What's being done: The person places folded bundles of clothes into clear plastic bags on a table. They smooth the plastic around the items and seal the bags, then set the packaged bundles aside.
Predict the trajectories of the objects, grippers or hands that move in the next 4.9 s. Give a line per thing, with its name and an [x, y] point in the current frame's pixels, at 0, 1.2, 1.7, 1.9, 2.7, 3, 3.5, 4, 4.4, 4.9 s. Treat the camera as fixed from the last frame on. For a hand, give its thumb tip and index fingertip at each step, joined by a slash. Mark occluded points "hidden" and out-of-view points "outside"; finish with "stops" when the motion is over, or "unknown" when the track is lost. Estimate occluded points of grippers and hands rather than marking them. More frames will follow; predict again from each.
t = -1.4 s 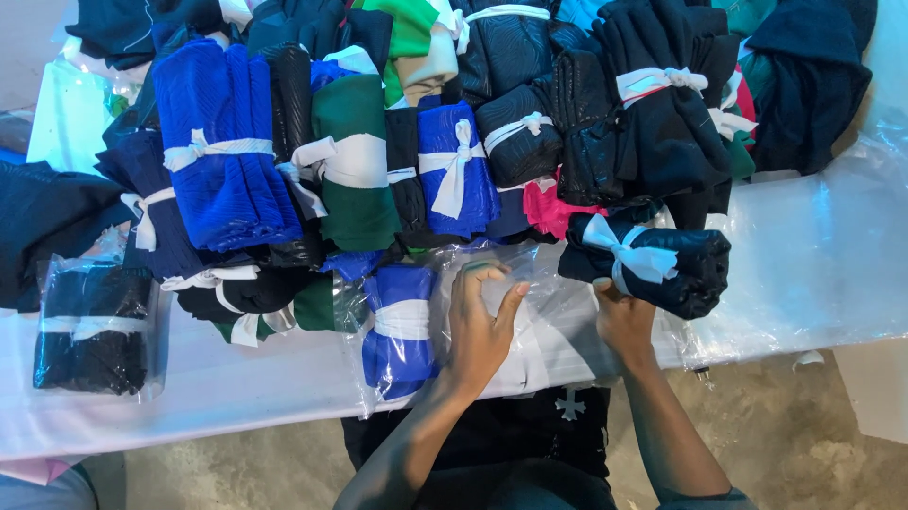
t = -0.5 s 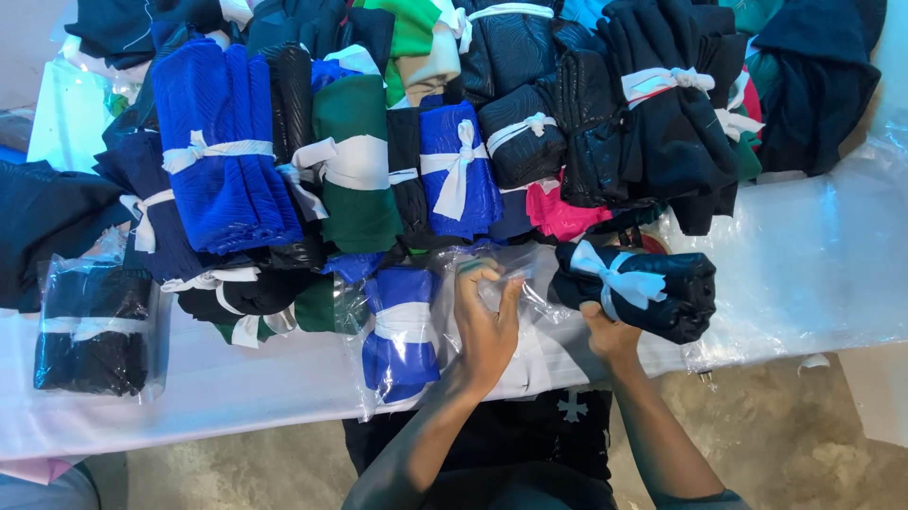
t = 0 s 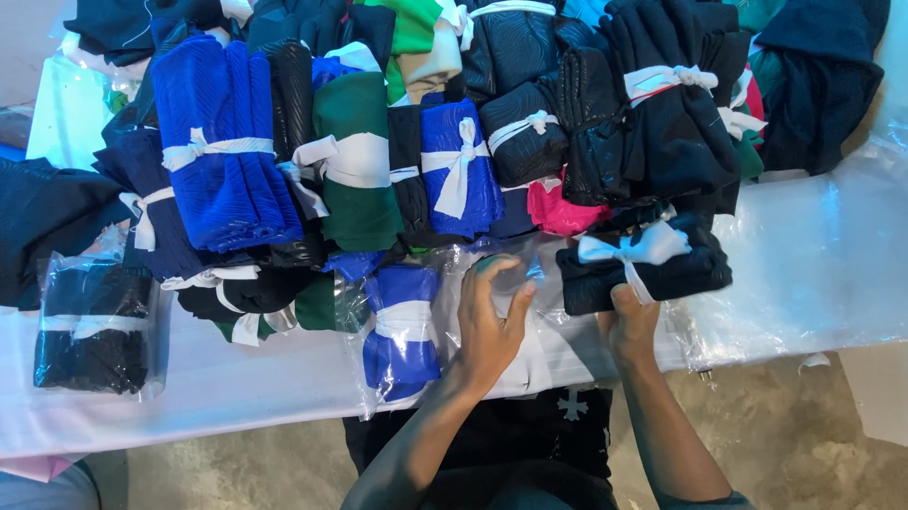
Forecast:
black cloth bundle with white tie: [643, 268] [631, 249] [626, 248] [591, 267] [560, 287] [545, 288] [530, 301] [523, 313] [507, 316] [482, 320]
left hand: [531, 282]/[515, 266] [523, 279]/[530, 261] [510, 278]/[529, 257] [530, 283]/[532, 247] [544, 285]/[534, 243] [558, 297]/[552, 250] [532, 302]/[522, 255] [517, 306]/[521, 263] [536, 304]/[513, 263] [499, 297]/[487, 258]
right hand: [616, 284]/[633, 236] [601, 263]/[599, 245] [580, 269]/[599, 236] [569, 290]/[576, 250] [563, 309]/[557, 267] [541, 297]/[537, 266] [542, 307]/[535, 291] [519, 297]/[512, 275] [510, 297]/[488, 267] [495, 320]/[487, 302]

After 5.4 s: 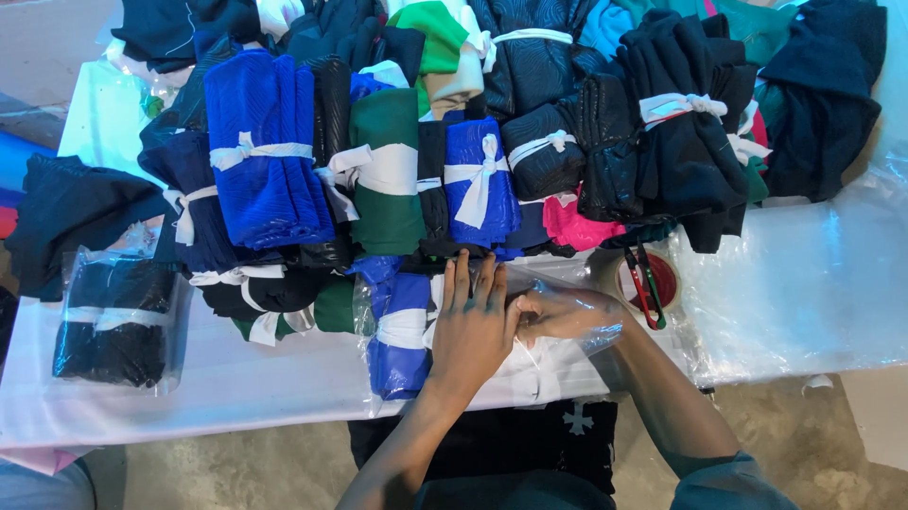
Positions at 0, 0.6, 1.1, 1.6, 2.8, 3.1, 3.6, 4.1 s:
left hand: [520, 297]/[504, 270] [527, 303]/[513, 263] [522, 298]/[513, 257] [516, 301]/[519, 268] [504, 281]/[501, 260] [502, 279]/[496, 278] [495, 277]/[488, 278] [493, 274]/[488, 277]
right hand: [510, 332]/[506, 333] [513, 316]/[496, 300] [522, 324]/[508, 318] [541, 303]/[521, 269] [568, 259]/[586, 229] [556, 271]/[561, 244] [558, 270]/[582, 230] [563, 257]/[577, 252]

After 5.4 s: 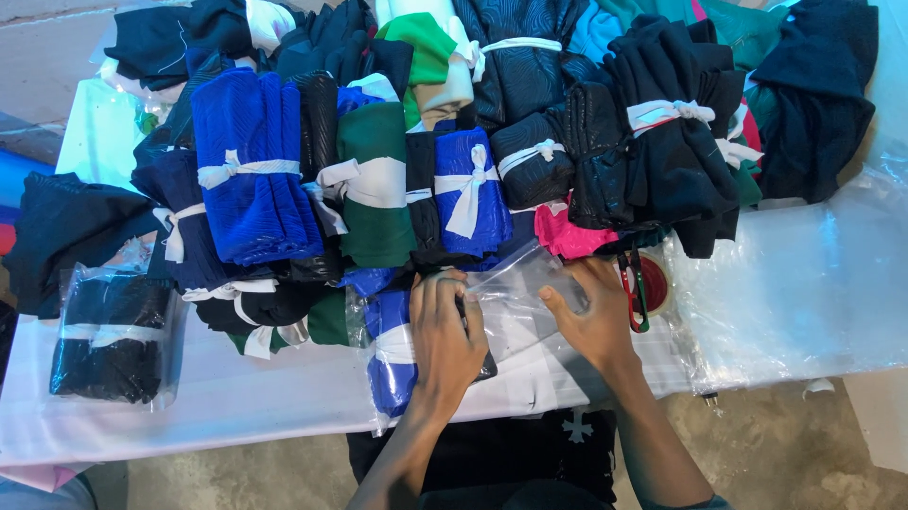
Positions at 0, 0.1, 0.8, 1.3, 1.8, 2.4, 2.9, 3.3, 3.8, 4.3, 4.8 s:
black cloth bundle with white tie: [467, 323] [462, 321] [456, 327] [464, 317] [480, 307] [487, 324] [499, 316] [501, 317] [507, 323] [515, 318] [520, 317]
blue cloth bundle with white tie: [394, 348] [391, 349] [384, 350] [394, 349] [398, 345] [471, 374] [496, 367] [501, 371] [510, 379] [521, 373] [527, 369]
clear plastic bag: [480, 326] [476, 323] [476, 322] [477, 304] [487, 293] [504, 287] [501, 280] [499, 279] [503, 282] [509, 278] [511, 277]
left hand: [470, 290]/[467, 300] [463, 291]/[462, 299] [439, 297]/[439, 294] [431, 295]/[431, 293] [472, 278]/[445, 250] [413, 286]/[437, 266] [428, 285]/[432, 284] [432, 283]/[444, 290] [414, 282]/[434, 282] [440, 269]/[443, 258] [421, 259]/[427, 250]
right hand: [541, 288]/[555, 273] [541, 287]/[558, 269] [595, 304]/[598, 247] [528, 340]/[528, 307] [511, 330]/[502, 294] [525, 309]/[513, 276] [557, 270]/[536, 257] [562, 270]/[537, 264] [567, 268]/[543, 267] [575, 260]/[548, 264] [580, 257]/[552, 259]

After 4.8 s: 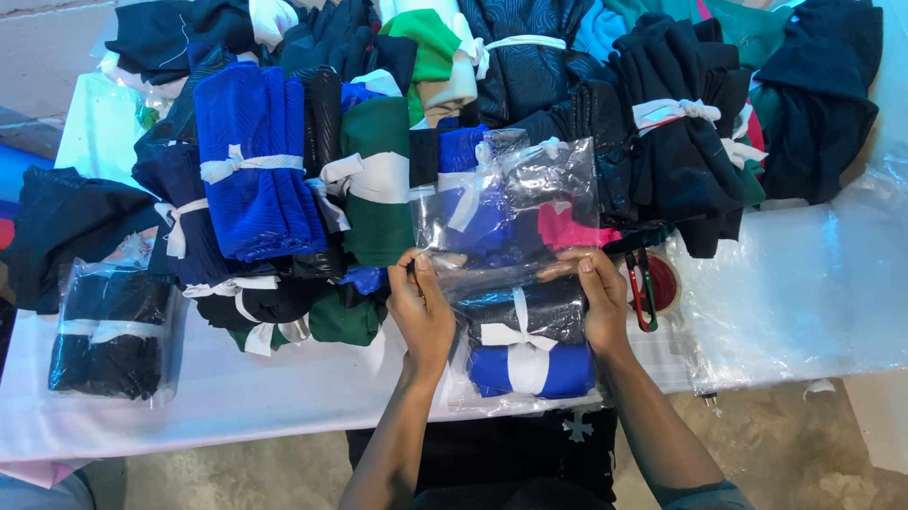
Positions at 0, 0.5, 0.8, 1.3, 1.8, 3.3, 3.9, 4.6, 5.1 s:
black cloth bundle with white tie: [524, 316] [525, 316] [524, 315] [524, 316] [523, 315] [511, 304] stops
blue cloth bundle with white tie: [531, 368] [531, 369] [529, 368] [530, 369] [531, 369] [515, 354] [515, 352] stops
clear plastic bag: [515, 276] [517, 277] [517, 276] [515, 277] [516, 277] [514, 272] [514, 323] [513, 328] [506, 324]
left hand: [425, 257]/[430, 248] [445, 261]/[444, 253] [442, 255]/[441, 246] [435, 267]/[436, 261] [423, 258]/[423, 249] [454, 279]/[456, 258] [441, 282]/[440, 287] [434, 276]/[460, 262] [458, 314]/[447, 289]
right hand: [584, 256]/[555, 258] [590, 257]/[561, 256] [590, 256]/[560, 256] [590, 257]/[561, 258] [581, 256]/[554, 256] [570, 265]/[553, 251] [578, 285]/[572, 283] [575, 264]/[583, 290] [590, 274]/[591, 282]

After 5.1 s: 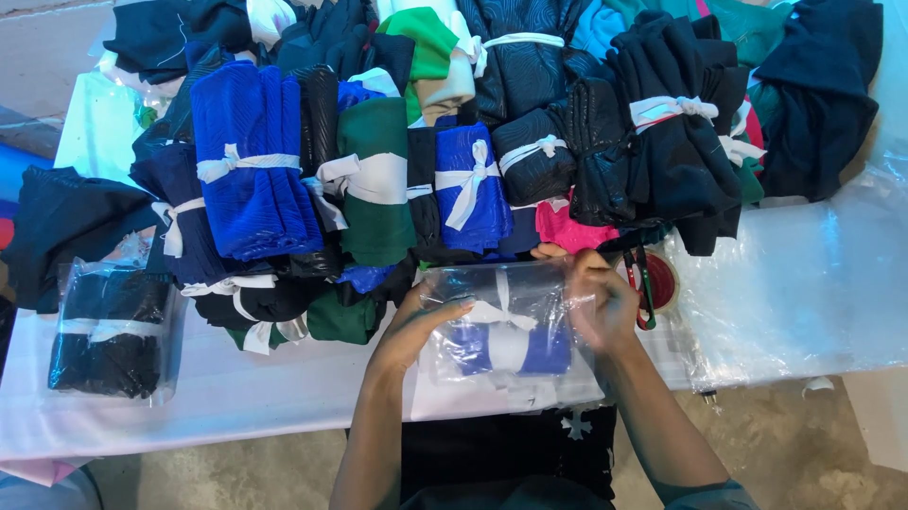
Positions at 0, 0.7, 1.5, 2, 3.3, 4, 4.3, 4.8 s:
black cloth bundle with white tie: [506, 299] [483, 291] [495, 272] [494, 273] [474, 276] [477, 288] [454, 273] [451, 267]
blue cloth bundle with white tie: [508, 347] [490, 336] [504, 322] [504, 323] hidden [502, 312] [495, 303] [495, 304]
clear plastic bag: [504, 323] [486, 315] [500, 292] [498, 293] [479, 279] [482, 292] [468, 275] [469, 270]
left hand: [456, 313]/[445, 287] [454, 303]/[440, 276] [476, 358]/[446, 337] [460, 357]/[439, 330] [493, 331]/[475, 314] [504, 351]/[482, 306] [486, 332]/[476, 309] [476, 346]/[477, 315]
right hand: [588, 272]/[590, 281] [545, 349]/[542, 302] [552, 328]/[557, 264] [555, 344]/[565, 255] [531, 299]/[517, 310] [509, 335]/[495, 300] [505, 336]/[495, 307] [510, 321]/[506, 322]

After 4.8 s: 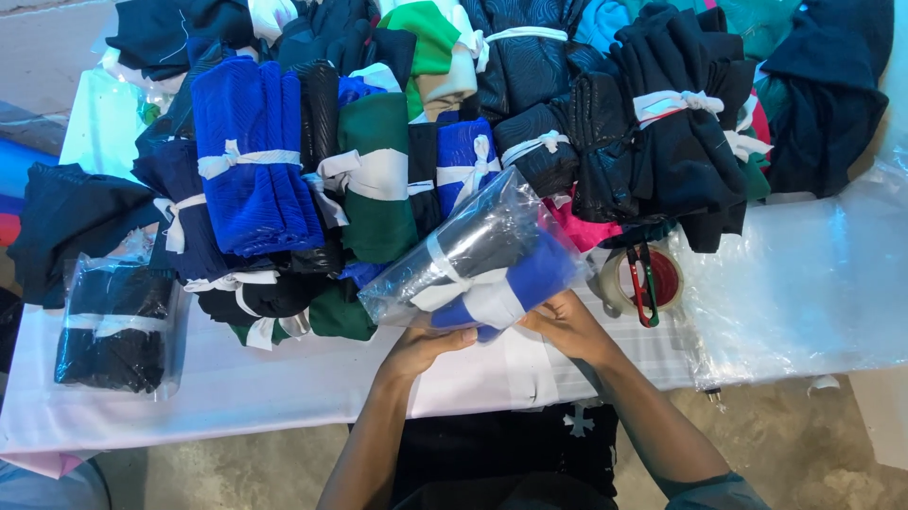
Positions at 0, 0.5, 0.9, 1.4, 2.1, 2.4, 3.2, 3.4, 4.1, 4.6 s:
black cloth bundle with white tie: [454, 259] [464, 261] [507, 327] [515, 351] [503, 323] [501, 323] [495, 337] [498, 335] [504, 344] [503, 343]
blue cloth bundle with white tie: [498, 296] [505, 293] [503, 272] [512, 290] [503, 276] [501, 275] stops
clear plastic bag: [472, 262] [476, 267] [515, 310] [509, 314] [500, 294] [496, 293] [493, 306] [494, 303] [500, 309] [498, 309]
left hand: [479, 338]/[480, 307] [501, 320]/[488, 303] [449, 297]/[473, 281] [436, 303]/[432, 248] [481, 297]/[456, 258] [490, 299]/[454, 254] [465, 284]/[430, 271] [464, 283]/[415, 258] [495, 297]/[498, 268] [493, 301]/[492, 266]
right hand: [513, 314]/[509, 315] [521, 303]/[510, 300] [558, 270]/[523, 275] [562, 296]/[546, 280] [547, 277]/[536, 262] [531, 269]/[529, 273] [508, 268]/[526, 279] [521, 268]/[540, 274] [505, 309]/[501, 270] [505, 304]/[499, 263]

